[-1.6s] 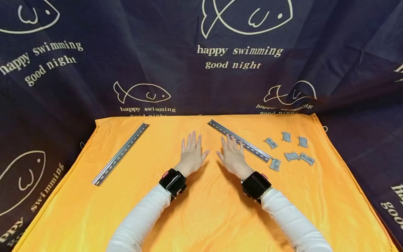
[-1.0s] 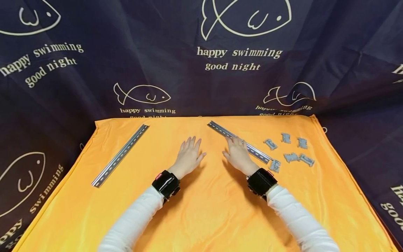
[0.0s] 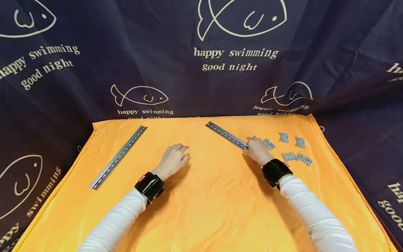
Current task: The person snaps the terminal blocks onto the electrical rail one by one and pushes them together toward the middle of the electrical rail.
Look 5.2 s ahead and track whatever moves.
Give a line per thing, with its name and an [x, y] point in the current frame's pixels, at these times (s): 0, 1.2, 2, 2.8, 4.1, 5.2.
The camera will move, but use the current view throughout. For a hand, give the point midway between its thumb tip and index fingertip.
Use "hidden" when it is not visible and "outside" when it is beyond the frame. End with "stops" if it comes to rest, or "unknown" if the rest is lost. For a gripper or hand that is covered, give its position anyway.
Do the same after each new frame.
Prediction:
slotted metal DIN rail: [237, 142] [233, 143] [218, 148] [216, 152] stops
right hand: [244, 146] [244, 153] [236, 155] [232, 156] [235, 154] [233, 153]

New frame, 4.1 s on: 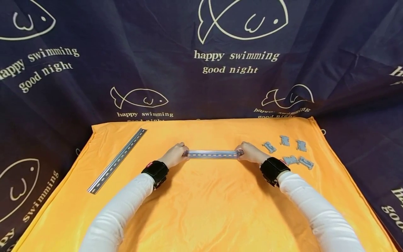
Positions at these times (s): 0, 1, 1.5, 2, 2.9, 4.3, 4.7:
right hand: [235, 157] [234, 156] [249, 143] [260, 140] [267, 149] [264, 145] unknown

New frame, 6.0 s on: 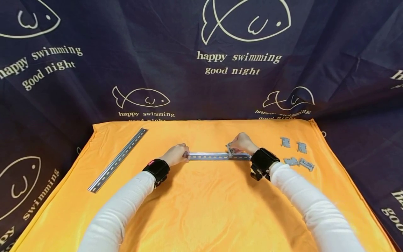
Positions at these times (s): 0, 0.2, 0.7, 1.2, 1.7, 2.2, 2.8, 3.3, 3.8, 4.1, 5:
gray terminal block: [230, 150] [225, 151] [214, 153] [204, 154] [200, 155] [199, 155] stops
right hand: [227, 147] [223, 148] [213, 152] [205, 152] [201, 154] [198, 154] [197, 155] unknown

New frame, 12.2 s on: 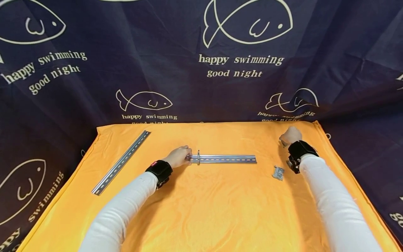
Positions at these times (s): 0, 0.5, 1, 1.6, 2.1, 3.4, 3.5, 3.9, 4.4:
gray terminal block: hidden [273, 137] [264, 137] [248, 142] [237, 147] [215, 156] [213, 156] [210, 158] [208, 159]

